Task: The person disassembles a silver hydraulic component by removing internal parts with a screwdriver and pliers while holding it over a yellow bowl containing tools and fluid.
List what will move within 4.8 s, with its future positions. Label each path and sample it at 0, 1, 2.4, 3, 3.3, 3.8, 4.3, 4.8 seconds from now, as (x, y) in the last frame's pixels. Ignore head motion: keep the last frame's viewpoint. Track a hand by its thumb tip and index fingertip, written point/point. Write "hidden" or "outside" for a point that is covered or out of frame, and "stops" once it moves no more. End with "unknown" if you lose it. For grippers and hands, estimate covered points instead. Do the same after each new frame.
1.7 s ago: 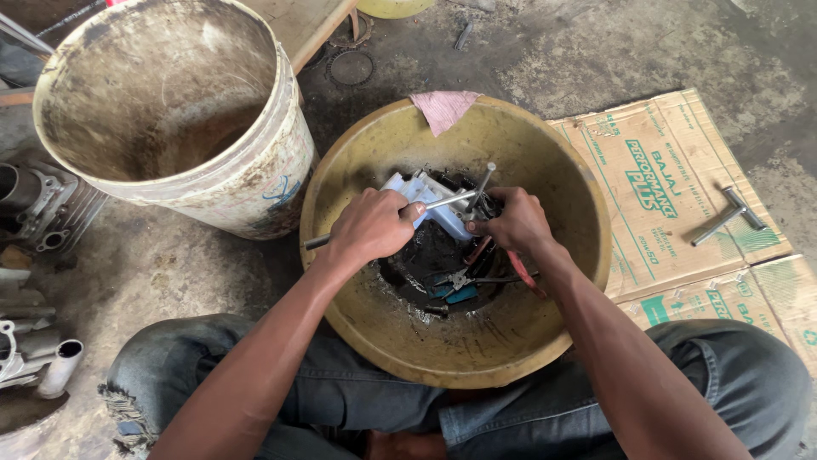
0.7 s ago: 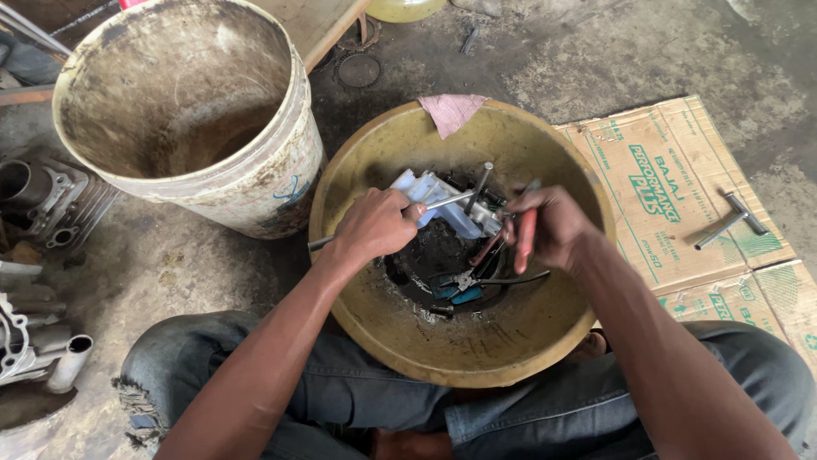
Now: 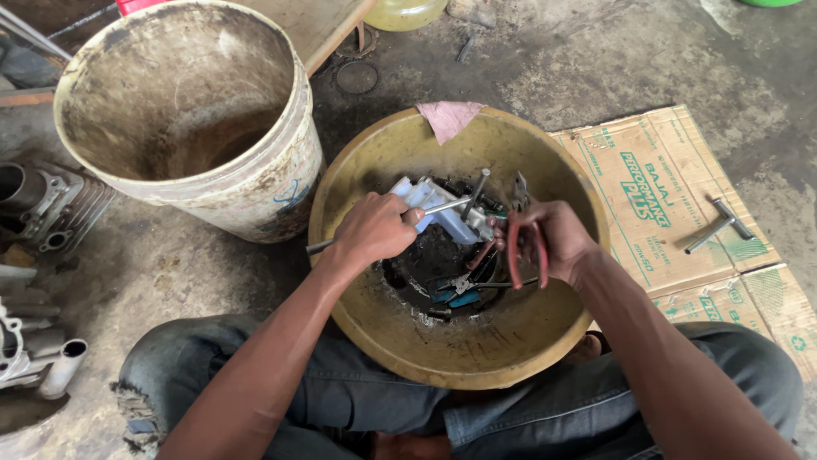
silver master cylinder with white plastic reservoir: (449, 212) (466, 241) (441, 205) (435, 206) (436, 204) (436, 204) (417, 194) (427, 202)
long T-handle socket wrench: (411, 216) (412, 220) (400, 206) (399, 205) (398, 204) (400, 206) (385, 210) (409, 196)
red-handled pliers: (525, 230) (523, 165) (476, 198) (469, 194) (488, 177) (492, 174) (513, 187) (497, 213)
left hand: (418, 214)/(400, 232) (417, 224)/(406, 239) (413, 208)/(395, 221) (405, 207)/(392, 219) (405, 207)/(392, 223) (406, 208)/(391, 218) (408, 207)/(389, 219) (416, 197)/(401, 221)
right hand: (520, 222)/(508, 201) (526, 187)/(534, 149) (469, 225)/(471, 178) (465, 224)/(462, 174) (483, 210)/(487, 160) (505, 210)/(492, 153) (513, 200)/(519, 148) (498, 234)/(502, 195)

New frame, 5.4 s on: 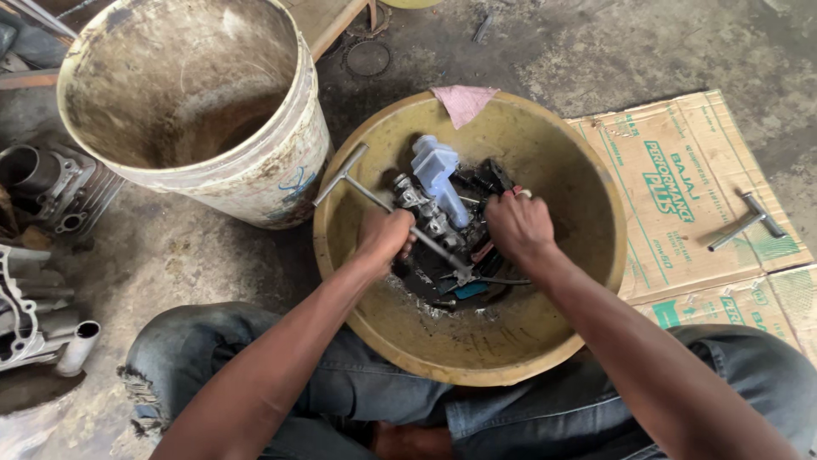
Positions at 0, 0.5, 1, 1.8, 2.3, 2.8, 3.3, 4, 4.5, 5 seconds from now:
silver master cylinder with white plastic reservoir: (433, 192) (444, 184) (428, 179) (395, 178) (397, 179) (393, 179) (393, 180) (396, 179) (398, 176) (411, 184)
long T-handle socket wrench: (393, 215) (428, 255) stops
green-handled screwdriver: (476, 202) (485, 213) (522, 204) (482, 204) (477, 208) (475, 213) (475, 215) (465, 235) stops
left hand: (409, 223)/(411, 233) (452, 202)/(407, 189) (434, 202)/(435, 174) (411, 193)/(421, 173) (415, 195)/(419, 174) (410, 195)/(417, 169) (410, 199)/(416, 169) (430, 196)/(399, 158) (430, 193)/(398, 155) (445, 197)/(406, 152)
right hand: (502, 212)/(505, 215) (503, 219)/(509, 221) (529, 215)/(519, 196) (510, 221)/(500, 205) (506, 226)/(502, 210) (506, 222)/(505, 218) (507, 223)/(505, 219) (484, 237)/(475, 268) (480, 242)/(471, 243) (493, 248)/(487, 258)

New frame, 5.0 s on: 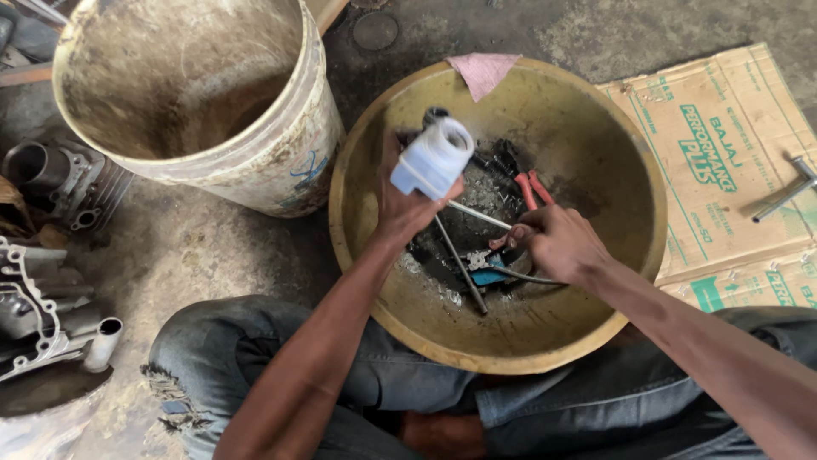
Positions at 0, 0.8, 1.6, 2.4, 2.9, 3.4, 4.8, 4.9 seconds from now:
silver master cylinder with white plastic reservoir: (430, 164) (439, 147) (424, 141) (411, 141) stops
green-handled screwdriver: (503, 225) (516, 203) (512, 193) (500, 199) stops
left hand: (467, 175)/(423, 128) (466, 166)/(407, 136) (463, 156)/(380, 116) (455, 156)/(431, 128) (458, 155)/(414, 120) (457, 154)/(414, 121) (459, 155)/(401, 111) (455, 154)/(413, 123)
right hand: (521, 228)/(514, 239) (532, 223)/(533, 175) (524, 211)/(527, 198) (520, 210)/(519, 194) (516, 211)/(514, 186) (511, 211)/(514, 195) (513, 208)/(526, 200) (514, 208)/(510, 185)

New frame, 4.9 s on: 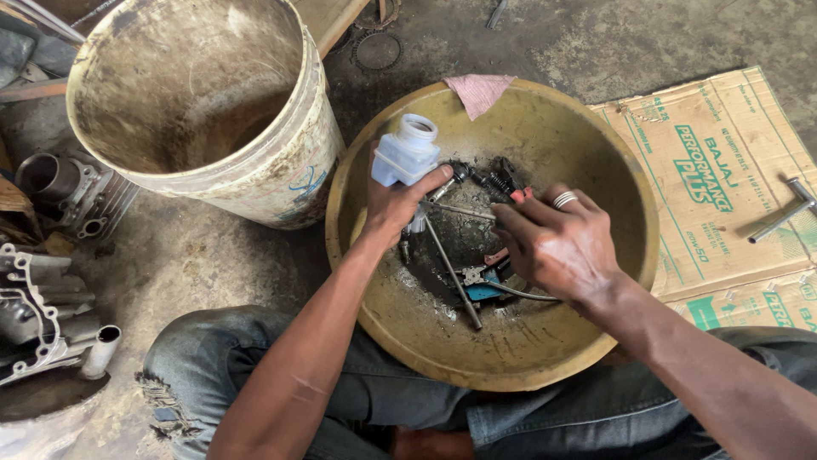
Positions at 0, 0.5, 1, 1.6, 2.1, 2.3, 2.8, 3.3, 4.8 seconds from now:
silver master cylinder with white plastic reservoir: (406, 164) (406, 170) (410, 169) (406, 168) (400, 171) (400, 172) (400, 174) (401, 177) (425, 195)
green-handled screwdriver: (488, 217) (491, 219) (490, 222) (493, 223) (491, 215) (491, 213) (493, 214) (492, 215) (495, 270)
left hand: (447, 176)/(408, 146) (447, 177)/(408, 151) (450, 179)/(410, 150) (446, 176)/(418, 153) (440, 176)/(419, 157) (438, 173)/(418, 155) (439, 176)/(421, 159) (438, 178)/(422, 162) (445, 186)/(455, 170)
right hand: (502, 230)/(498, 208) (512, 235)/(511, 211) (513, 236)/(510, 209) (513, 226)/(519, 219) (517, 226)/(501, 209) (525, 212)/(511, 187) (518, 231)/(494, 209) (527, 233)/(506, 207) (479, 222)/(476, 214)

